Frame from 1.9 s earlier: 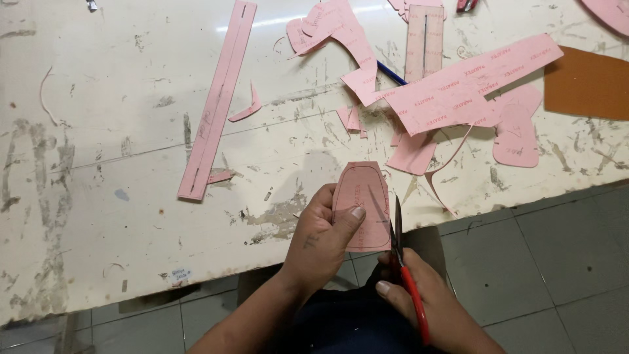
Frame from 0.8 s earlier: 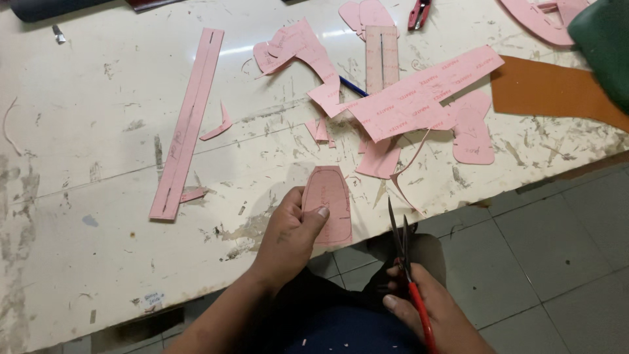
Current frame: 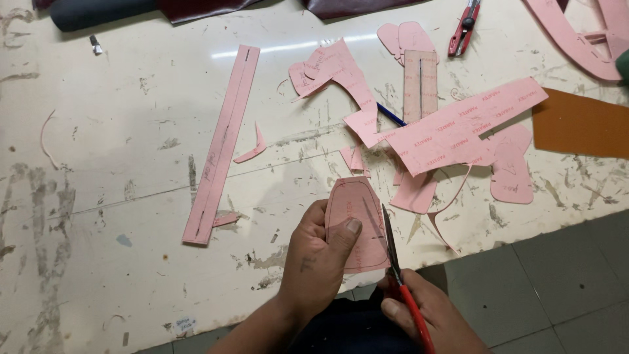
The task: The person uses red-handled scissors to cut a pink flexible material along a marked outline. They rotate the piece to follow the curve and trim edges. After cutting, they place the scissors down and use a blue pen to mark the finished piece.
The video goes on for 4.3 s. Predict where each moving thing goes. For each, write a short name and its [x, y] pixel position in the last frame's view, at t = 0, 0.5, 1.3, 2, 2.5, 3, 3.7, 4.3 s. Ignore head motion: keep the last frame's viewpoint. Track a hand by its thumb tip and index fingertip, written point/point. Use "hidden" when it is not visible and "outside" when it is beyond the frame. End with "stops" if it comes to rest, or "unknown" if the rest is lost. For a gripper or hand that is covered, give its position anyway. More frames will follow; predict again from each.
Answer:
pink pattern piece with rounded outline: [357, 224] [360, 215] [365, 221] [365, 221] [364, 222] [376, 242] stops
left hand: [355, 221]/[358, 208] [360, 211]/[362, 198] [361, 219]/[363, 203] [362, 218]/[365, 206] [361, 219]/[363, 207] [371, 222]/[381, 211] [368, 220]/[378, 214] [367, 220]/[375, 214]
right hand: [383, 298]/[381, 280] [386, 289]/[382, 274] [388, 295]/[390, 285] [389, 296]/[393, 291] [390, 297]/[395, 294] [389, 295]/[388, 269] [390, 289]/[388, 267] [394, 297]/[392, 276]

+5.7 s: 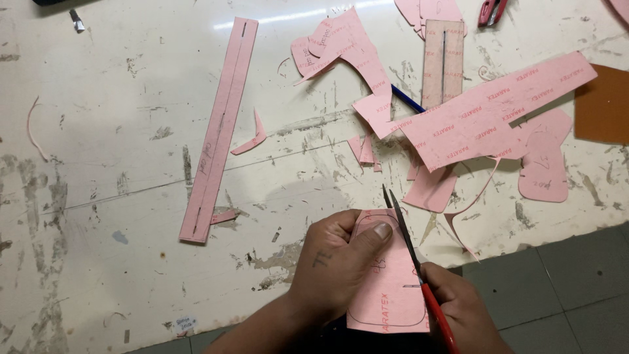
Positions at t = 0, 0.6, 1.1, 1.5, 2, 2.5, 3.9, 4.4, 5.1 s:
red-handled scissors: [420, 272] [421, 274] [422, 273] [423, 273] [427, 274] [428, 276] [429, 284] [428, 285] [439, 258]
pink pattern piece with rounded outline: [387, 271] [388, 282] [383, 286] [379, 287] [379, 288] [377, 290] [367, 293] [364, 293] [376, 237]
left hand: [384, 229]/[397, 236] [391, 237]/[401, 247] [392, 245]/[396, 256] [392, 246]/[398, 257] [395, 252]/[402, 258] [395, 257]/[400, 261] [396, 265]/[400, 266] [394, 266]/[399, 266] [361, 205]/[383, 192]
right hand: [405, 294]/[404, 278] [409, 295]/[403, 267] [415, 292]/[410, 275] [411, 301]/[403, 273] [412, 302]/[406, 272] [415, 306]/[406, 275] [419, 316]/[412, 286] [421, 316]/[417, 293] [420, 281]/[413, 271]

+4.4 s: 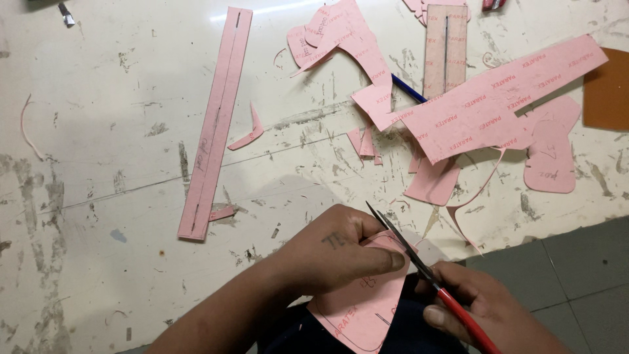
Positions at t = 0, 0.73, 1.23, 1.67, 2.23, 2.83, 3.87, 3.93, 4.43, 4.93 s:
red-handled scissors: [430, 279] [442, 252] [419, 258] stops
pink pattern piece with rounded outline: [365, 290] [377, 233] [360, 238] [360, 238] [355, 231] [362, 238] [361, 231] [364, 233] [362, 220] [358, 216]
left hand: [396, 262]/[400, 262] [361, 200]/[383, 187] [385, 243]/[362, 194] [384, 241]/[362, 193] [381, 236]/[361, 190] [386, 245]/[368, 198] [383, 244]/[373, 195] [384, 246]/[376, 196] [389, 232]/[397, 219] [387, 229]/[395, 238]
right hand: [423, 311]/[420, 288] [423, 276]/[416, 265] [397, 284]/[393, 245] [400, 282]/[396, 251] [399, 281]/[400, 269] [403, 281]/[396, 248] [405, 282]/[406, 261] [406, 281]/[406, 258] [404, 281]/[406, 265] [403, 286]/[401, 262]

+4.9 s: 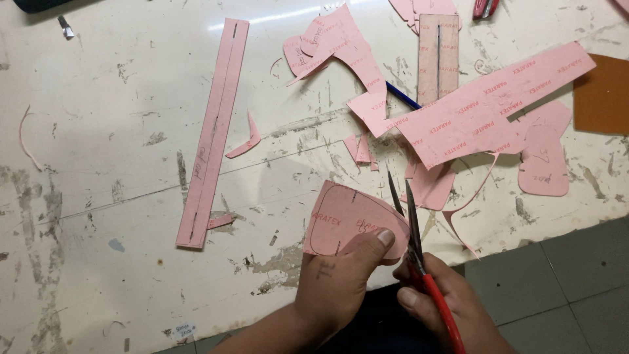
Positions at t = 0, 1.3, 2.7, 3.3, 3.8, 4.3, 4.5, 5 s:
pink pattern piece with rounded outline: [355, 223] [357, 221] [356, 220] [375, 233] [374, 232] [373, 231] [378, 244] [384, 253]
left hand: [384, 236]/[392, 245] [384, 239]/[392, 236] [383, 242]/[386, 232] [379, 234]/[392, 220] [377, 231]/[388, 212] [370, 223]/[381, 207] [374, 227]/[388, 212] [381, 236]/[393, 221]
right hand: [401, 292]/[399, 268] [408, 299]/[405, 277] [410, 304]/[419, 300] [410, 300]/[409, 275] [410, 301]/[414, 292] [407, 302]/[414, 296] [406, 301]/[407, 282] [412, 296]/[409, 271]

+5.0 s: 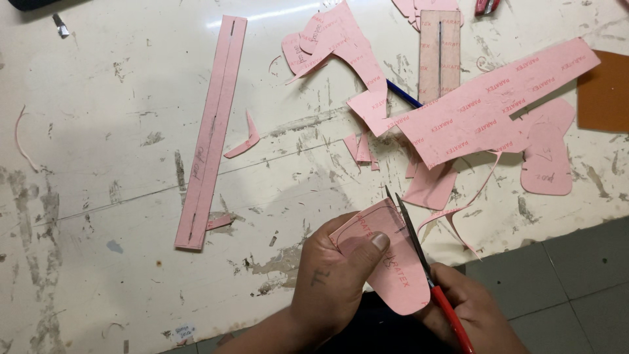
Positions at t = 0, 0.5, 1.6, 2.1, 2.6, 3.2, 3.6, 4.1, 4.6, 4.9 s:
red-handled scissors: [429, 277] [429, 278] [430, 273] [431, 274] [433, 277] [436, 279] [437, 281] [440, 285] [442, 290] [440, 291]
pink pattern piece with rounded outline: [385, 257] [385, 256] [394, 281] [391, 285] [387, 287] [386, 289] [380, 288] [376, 289] [372, 289] [367, 287]
left hand: [382, 239]/[394, 223] [379, 232]/[393, 217] [394, 248]/[408, 238] [393, 252]/[406, 242] [393, 257]/[403, 248] [395, 260]/[409, 254] [394, 262]/[405, 257] [393, 265]/[401, 259] [388, 270]/[397, 262] [386, 267]/[393, 255]
right hand: [413, 298]/[410, 271] [413, 299]/[411, 280] [417, 296]/[407, 265] [416, 303]/[407, 269] [419, 305]/[411, 276] [419, 307]/[410, 275] [421, 312]/[412, 281] [425, 314]/[432, 302] [433, 326]/[443, 307] [434, 326]/[446, 311]

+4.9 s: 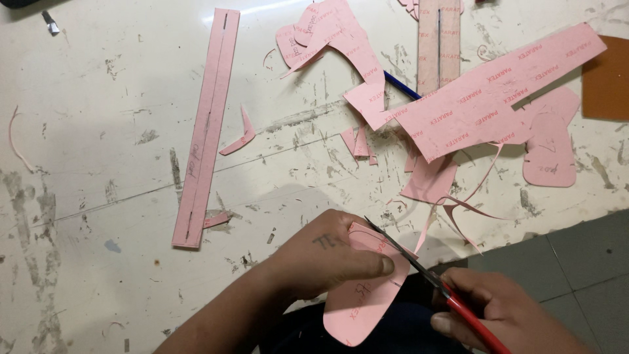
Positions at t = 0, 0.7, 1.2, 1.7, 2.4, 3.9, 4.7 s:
red-handled scissors: [440, 286] [436, 280] [437, 280] [438, 279] [432, 284] [439, 252] [414, 263]
pink pattern piece with rounded outline: [365, 285] [371, 264] [369, 262] [367, 262] [367, 265] [381, 213] [359, 239]
left hand: [384, 265]/[391, 252] [381, 250]/[389, 248] [380, 248]/[384, 248] [378, 249]/[390, 244] [375, 233]/[386, 242] [382, 250]/[377, 181] [375, 237]/[367, 205]
right hand: [434, 322]/[446, 306] [420, 305]/[420, 282] [422, 310]/[430, 297] [425, 308]/[443, 302] [419, 313]/[415, 289] [416, 273]/[416, 268] [395, 288]/[388, 249]

